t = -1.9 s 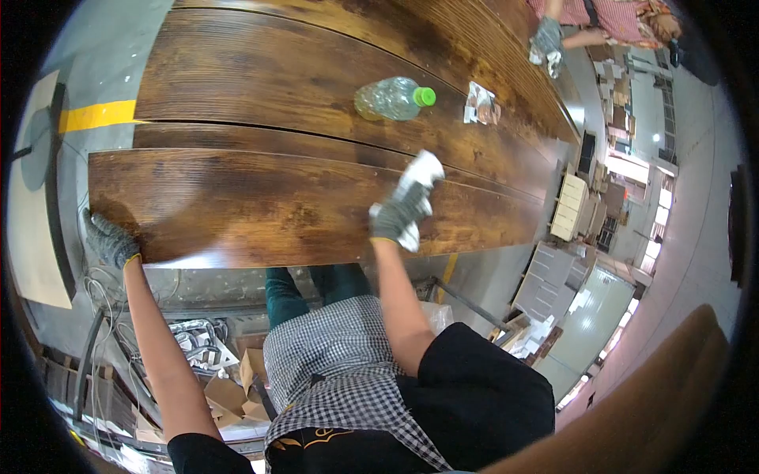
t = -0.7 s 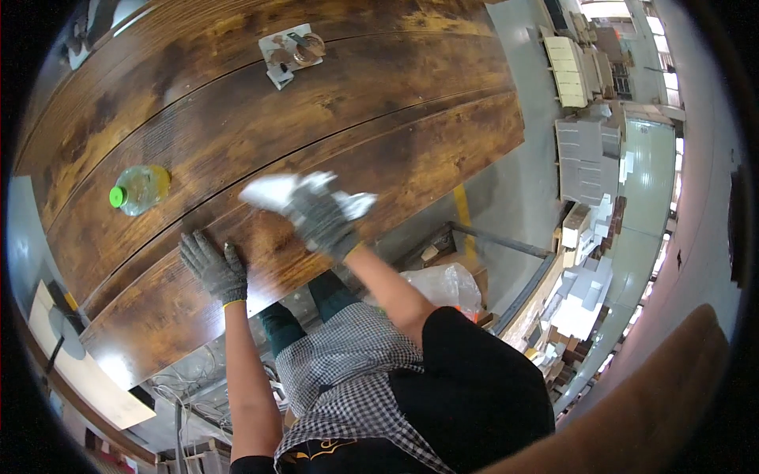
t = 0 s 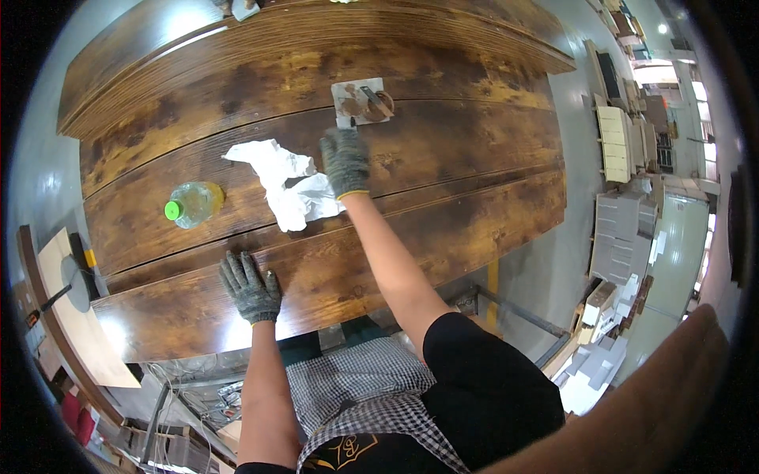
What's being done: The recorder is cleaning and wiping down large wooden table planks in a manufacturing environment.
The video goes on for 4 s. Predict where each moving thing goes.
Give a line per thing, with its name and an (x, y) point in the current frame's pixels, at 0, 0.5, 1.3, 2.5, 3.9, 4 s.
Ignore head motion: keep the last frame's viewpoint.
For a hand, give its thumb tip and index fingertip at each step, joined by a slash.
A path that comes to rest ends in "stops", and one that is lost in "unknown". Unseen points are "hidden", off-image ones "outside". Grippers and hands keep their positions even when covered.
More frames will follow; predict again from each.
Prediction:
small white sponge block with brown putty: (345, 123) (352, 137) (315, 216) (364, 184) (375, 129) (376, 129)
small metal putty knife: (376, 101) (376, 101) (376, 101) (390, 103) (402, 132) (398, 136)
left hand: (267, 271)/(241, 254) (272, 273)/(246, 255) (319, 234)/(300, 208) (367, 197)/(353, 170) (372, 140)/(348, 111) (372, 141)/(348, 113)
right hand: (320, 141)/(328, 135) (367, 140)/(348, 131) (341, 169)/(335, 151) (391, 107)/(397, 103) (407, 137)/(409, 135) (403, 140)/(406, 137)

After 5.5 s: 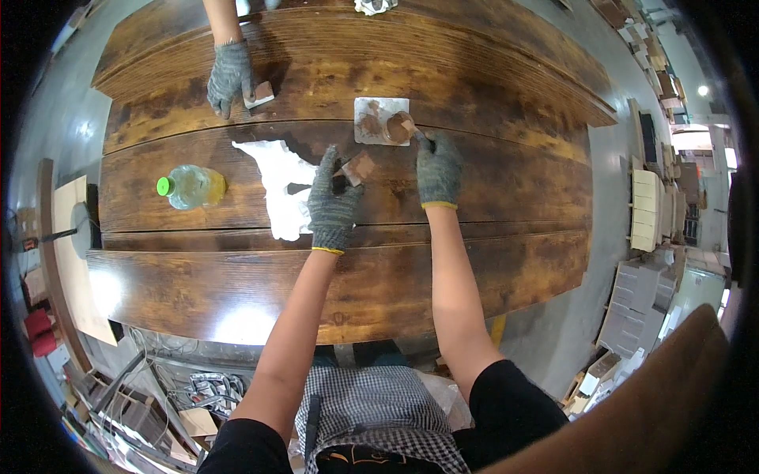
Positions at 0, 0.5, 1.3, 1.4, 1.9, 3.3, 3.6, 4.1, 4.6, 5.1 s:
small white sponge block with brown putty: (357, 168) (354, 197) (349, 157) (348, 152) (345, 128) (448, 317) (492, 310) (502, 305) (523, 299) (567, 288)
left hand: (355, 179)/(332, 150) (356, 212)/(324, 177) (326, 254)/(307, 227) (318, 258)/(300, 232) (301, 251)/(289, 225) (300, 226)/(277, 200) (413, 248)/(408, 220) (492, 264)/(501, 237) (487, 262)/(493, 233) (481, 263)/(489, 236)
right hand: (423, 136)/(426, 142) (358, 214)/(349, 202) (364, 117)/(374, 109) (354, 119)/(362, 113) (346, 139)/(351, 131) (446, 327)/(453, 322) (480, 319)/(492, 316) (491, 311)/(503, 309) (518, 303)/(529, 301) (564, 291)/(566, 291)

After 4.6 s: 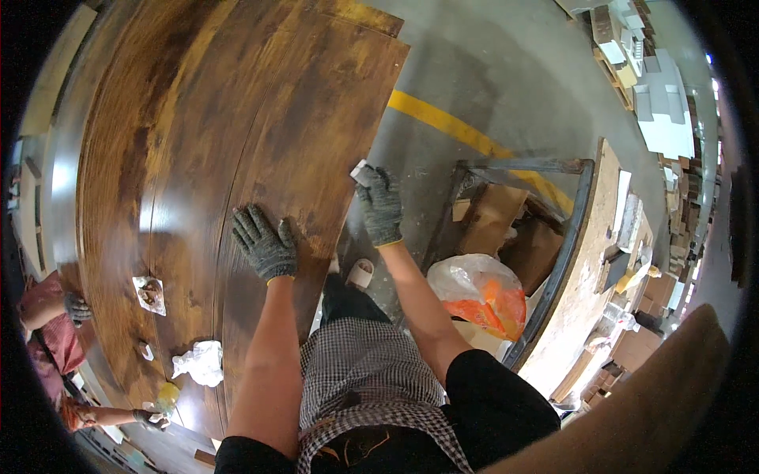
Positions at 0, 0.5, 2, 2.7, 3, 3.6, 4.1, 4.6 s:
small white sponge block with brown putty: (362, 172) (414, 65) (325, 11) (319, 26) (285, 79) (441, 53) (301, 70) (247, 198)
left hand: (282, 219)/(249, 206) (282, 225)/(251, 210) (289, 231)/(258, 218) (291, 230)/(260, 217) (290, 235)/(259, 218) (289, 226)/(259, 210) (288, 224)/(259, 209) (257, 356)/(235, 367)
right hand: (366, 179)/(370, 164) (414, 72)/(419, 66) (328, 11)/(326, 7) (324, 28)/(324, 23) (295, 85)/(291, 72) (432, 54)/(437, 48) (297, 82)/(298, 70) (256, 207)/(251, 195)

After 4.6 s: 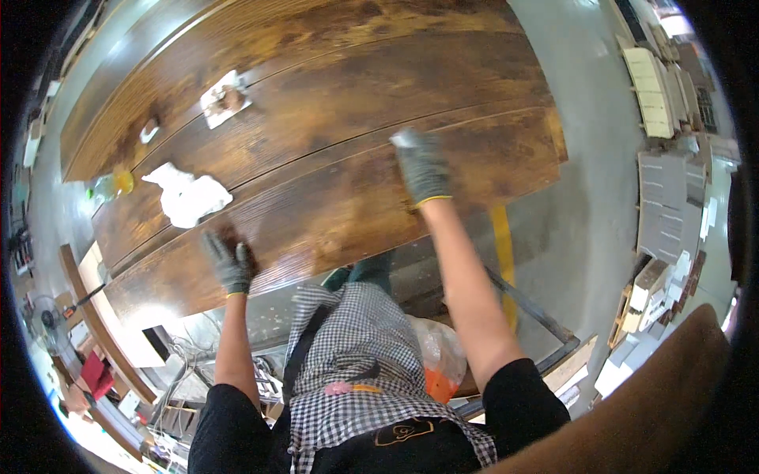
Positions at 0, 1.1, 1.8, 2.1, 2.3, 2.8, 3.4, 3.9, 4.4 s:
small white sponge block with brown putty: (403, 139) (200, 224) (122, 268) (109, 271) (112, 278) (136, 326) (133, 321) (143, 316) (166, 309)
left hand: (247, 239)/(218, 225) (222, 250)/(206, 242) (143, 291)/(134, 291) (143, 286)/(136, 285) (146, 288)/(139, 286) (166, 282)/(165, 278) (139, 287)/(136, 283) (233, 367)/(226, 369) (173, 339)/(168, 347)
right hand: (402, 151)/(406, 141) (205, 231)/(196, 220) (126, 269)/(120, 265) (112, 272)/(108, 269) (113, 279)/(110, 274) (138, 325)/(136, 323) (133, 317)/(132, 321) (143, 312)/(141, 317) (164, 307)/(166, 311)

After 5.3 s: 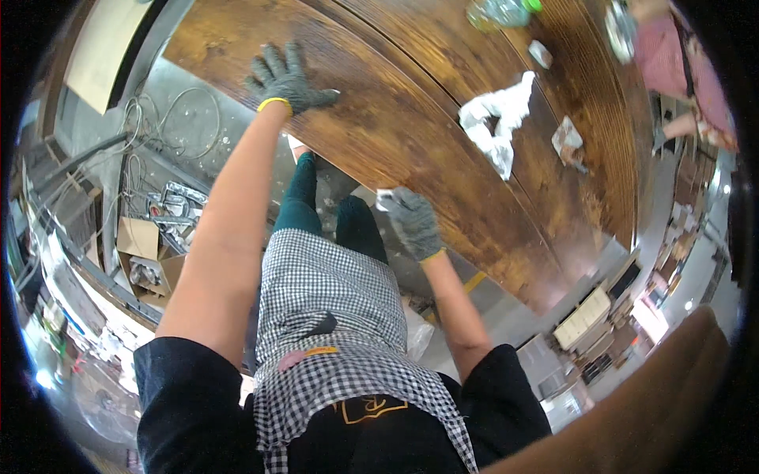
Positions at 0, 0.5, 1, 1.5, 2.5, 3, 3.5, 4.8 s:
white cloth rag: (498, 122) (498, 122) (498, 122) (498, 122) (498, 122) (498, 122) (582, 235) (531, 303)
small white sponge block with brown putty: (385, 199) (406, 223) (430, 226) (457, 247) (564, 244) (562, 144) stops
left hand: (334, 94)/(290, 42) (318, 90)/(275, 39) (315, 72)/(281, 25) (496, 212)/(515, 192) (489, 213)/(502, 191) (480, 215)/(489, 191) (492, 212)/(501, 187) (483, 200)/(500, 181)
right hand: (387, 209)/(379, 197) (388, 227)/(403, 221) (415, 226)/(429, 224) (439, 245)/(463, 249) (552, 245)/(556, 243) (514, 110)/(527, 104) (545, 217)/(542, 219) (519, 294)/(526, 296)

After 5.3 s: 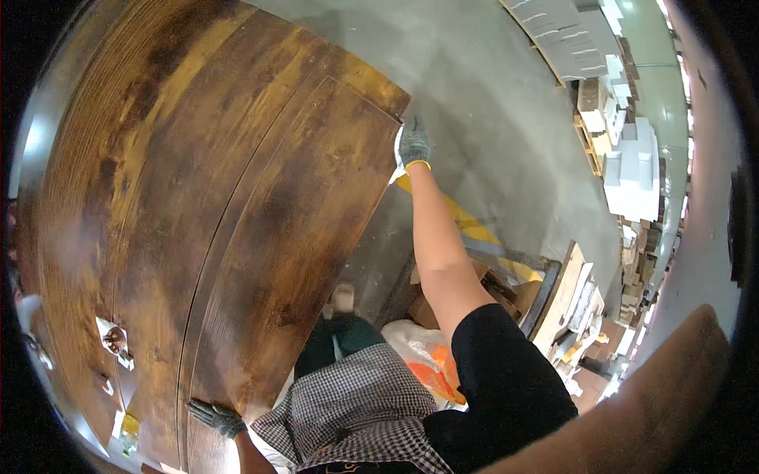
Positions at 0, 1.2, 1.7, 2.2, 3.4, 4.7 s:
white cloth rag: (400, 154) (405, 131) (251, 228) (354, 122) (343, 118) (339, 89)
left hand: (209, 405)/(188, 403) (219, 329)/(204, 351) (225, 327)/(209, 350) (225, 323)/(211, 343) unknown
right hand: (400, 120)/(402, 122) (387, 131)/(398, 111) (229, 265)/(211, 239) (339, 139)/(337, 115) (324, 128)/(322, 107) (309, 103)/(309, 96)

